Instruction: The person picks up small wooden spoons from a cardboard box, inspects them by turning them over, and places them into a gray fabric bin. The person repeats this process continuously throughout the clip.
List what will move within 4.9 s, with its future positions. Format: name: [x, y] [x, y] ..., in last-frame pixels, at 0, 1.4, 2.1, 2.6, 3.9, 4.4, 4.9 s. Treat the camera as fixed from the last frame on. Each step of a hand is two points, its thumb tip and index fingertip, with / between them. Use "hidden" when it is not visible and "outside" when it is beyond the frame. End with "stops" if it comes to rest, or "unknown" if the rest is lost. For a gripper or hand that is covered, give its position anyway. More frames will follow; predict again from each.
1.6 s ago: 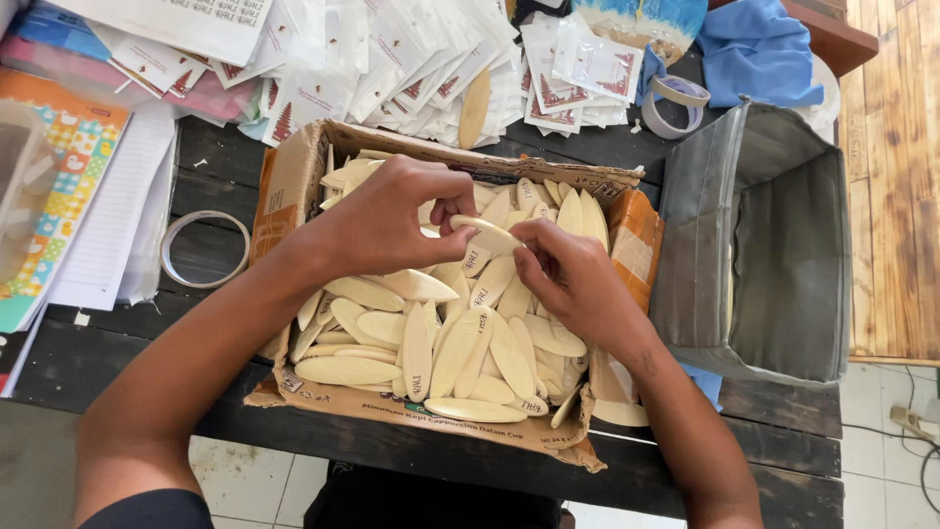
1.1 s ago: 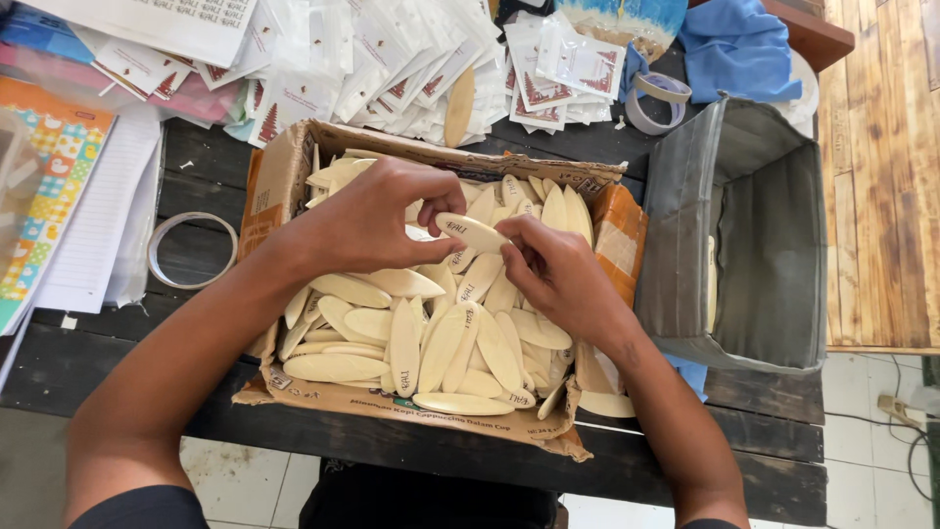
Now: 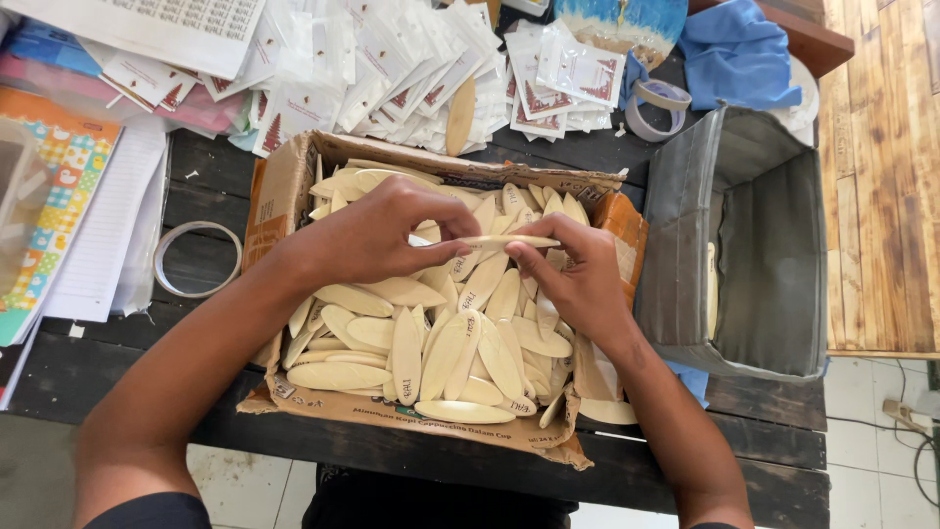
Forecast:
pale oval wooden spoon: [507, 241] [492, 234] [485, 236] [479, 242] [470, 257] stops
left hand: [471, 246]/[475, 245] [460, 232]/[468, 229] [455, 234]/[457, 237] [459, 234]/[454, 238] [456, 240]/[444, 250] [451, 245]/[437, 247] [455, 249]/[446, 251]
right hand: [509, 245]/[510, 241] [498, 253]/[505, 218] [500, 248]/[478, 233] [496, 259]/[477, 237] [478, 277]/[464, 261] [479, 279]/[473, 262] [482, 272]/[483, 237]

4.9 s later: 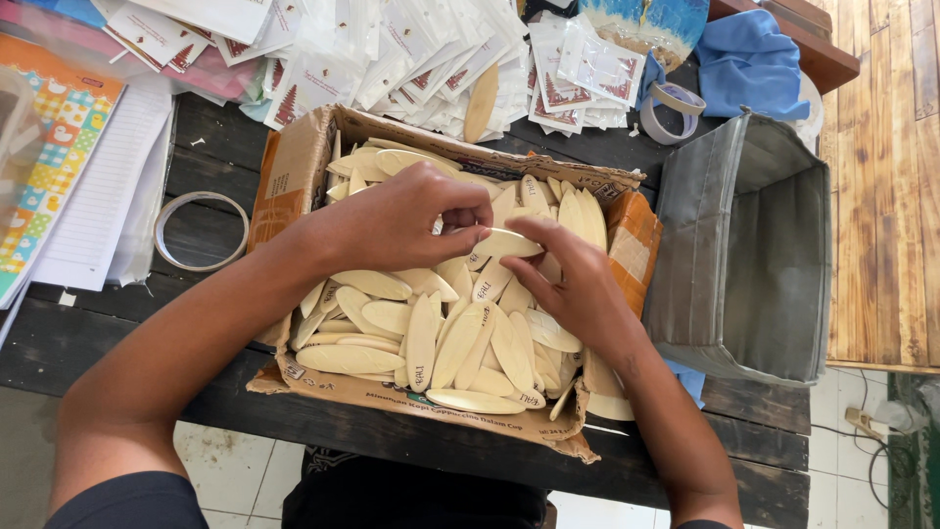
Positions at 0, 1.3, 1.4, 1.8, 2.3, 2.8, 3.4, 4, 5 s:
left hand: [483, 236]/[472, 238] [485, 248]/[489, 259] [485, 245]/[486, 256] [482, 242]/[487, 233] [479, 248]/[476, 240] [479, 250]/[478, 240] [470, 248]/[466, 243] [466, 232]/[482, 254] [469, 249]/[472, 246]
right hand: [504, 262]/[508, 225] [518, 250]/[529, 233] [519, 248]/[527, 231] [536, 236]/[527, 223] [532, 238]/[524, 228] [530, 238]/[522, 227] stops

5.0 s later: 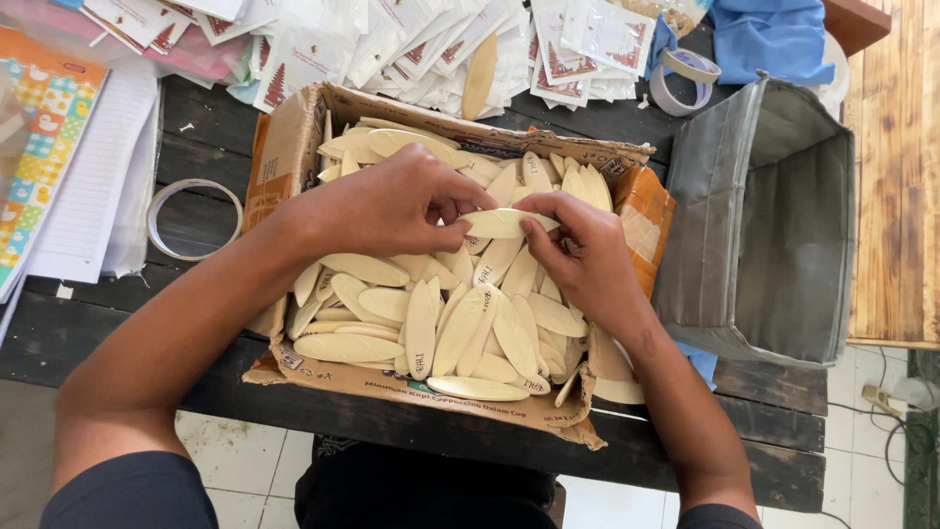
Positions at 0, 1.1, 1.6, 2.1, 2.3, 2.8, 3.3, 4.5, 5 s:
pale oval wooden spoon: [507, 223] [514, 205] [515, 206] [514, 211] [510, 213] [503, 232] [499, 241] [514, 231] [569, 212]
left hand: [466, 230]/[470, 226] [475, 186]/[481, 202] [479, 189]/[480, 202] [479, 199]/[478, 207] [485, 197]/[478, 206] [482, 223]/[461, 231] [485, 239]/[464, 242] [491, 230]/[483, 236] [490, 183]/[496, 202]
right hand: [525, 220]/[519, 208] [567, 214]/[527, 186] [563, 220]/[533, 188] [555, 221]/[532, 198] [543, 223]/[519, 198] [517, 241]/[502, 217] [512, 237]/[500, 230] [532, 229]/[514, 200] [599, 212]/[596, 193]

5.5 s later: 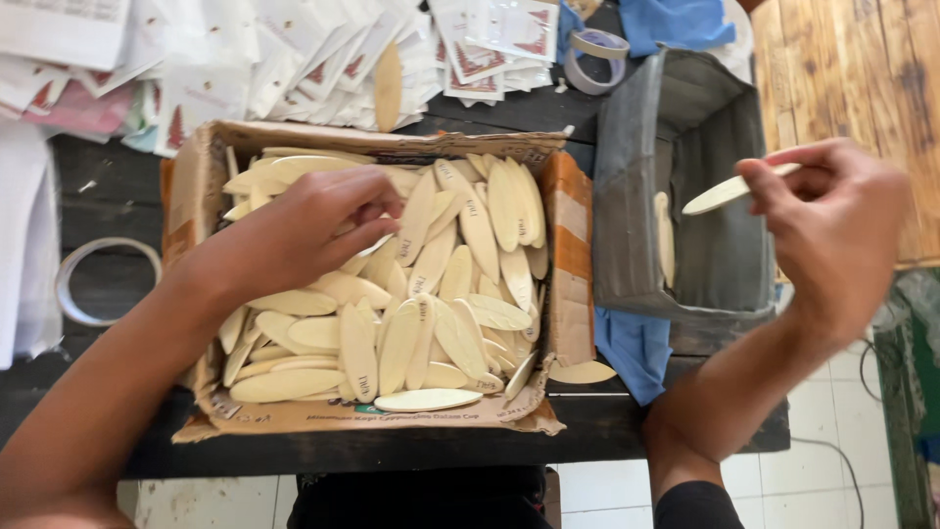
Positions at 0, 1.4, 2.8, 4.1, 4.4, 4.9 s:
pale oval wooden spoon: [739, 188] [669, 253] stops
pale oval wooden spoon: [399, 345] [399, 345] [394, 227] [404, 232] [406, 231] [420, 231]
left hand: [396, 224]/[383, 223] [389, 241]/[384, 238] [388, 249]/[394, 254] [386, 248]/[382, 269] [391, 251]/[364, 262] [400, 248]/[381, 233]
right hand: [741, 162]/[761, 163] [474, 338]/[470, 322] [450, 227]/[421, 220] [445, 225]/[412, 216] [450, 222]/[414, 216] [459, 226]/[423, 219]

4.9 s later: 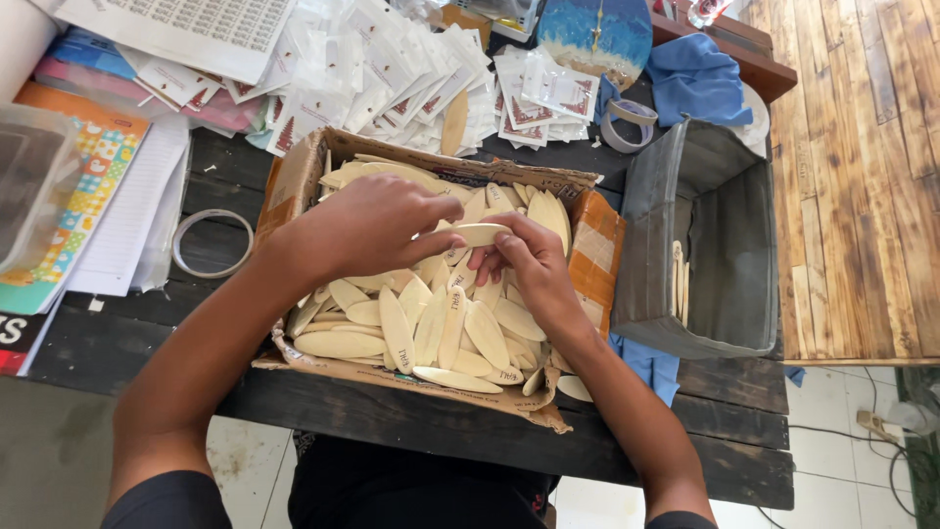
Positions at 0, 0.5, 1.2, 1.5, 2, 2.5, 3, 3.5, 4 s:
left hand: [453, 243]/[438, 231] [460, 231]/[473, 221] [444, 214]/[479, 207] [451, 217]/[484, 216] [442, 229]/[491, 215] [439, 225]/[491, 213] [443, 228]/[489, 216] [449, 235]/[486, 220] [435, 243]/[488, 219]

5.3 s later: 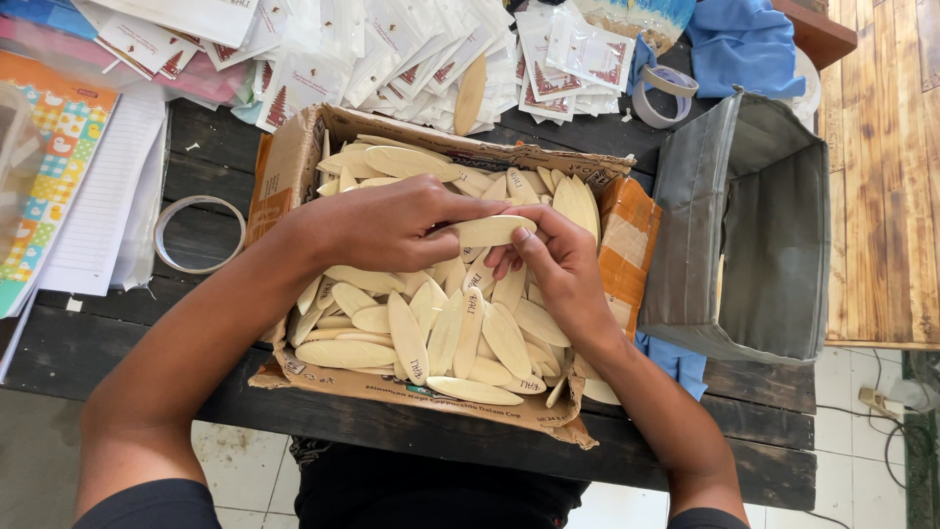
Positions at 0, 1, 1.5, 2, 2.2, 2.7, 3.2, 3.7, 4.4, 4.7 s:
pale oval wooden spoon: [485, 231] [489, 231] [490, 232] [496, 239] [496, 235] [504, 219] stops
left hand: [446, 237]/[510, 222] [457, 239]/[517, 216] [456, 246]/[514, 232] [462, 251]/[468, 260] [463, 248]/[482, 256] [452, 229]/[521, 211] [452, 229]/[525, 215] [454, 235]/[512, 214] [462, 248]/[515, 220] [463, 248]/[516, 217]
right hand: [519, 231]/[495, 217] [521, 237]/[497, 216] [520, 235]/[500, 220] [519, 241]/[507, 233] [523, 233]/[507, 227] [544, 214]/[521, 208] stops

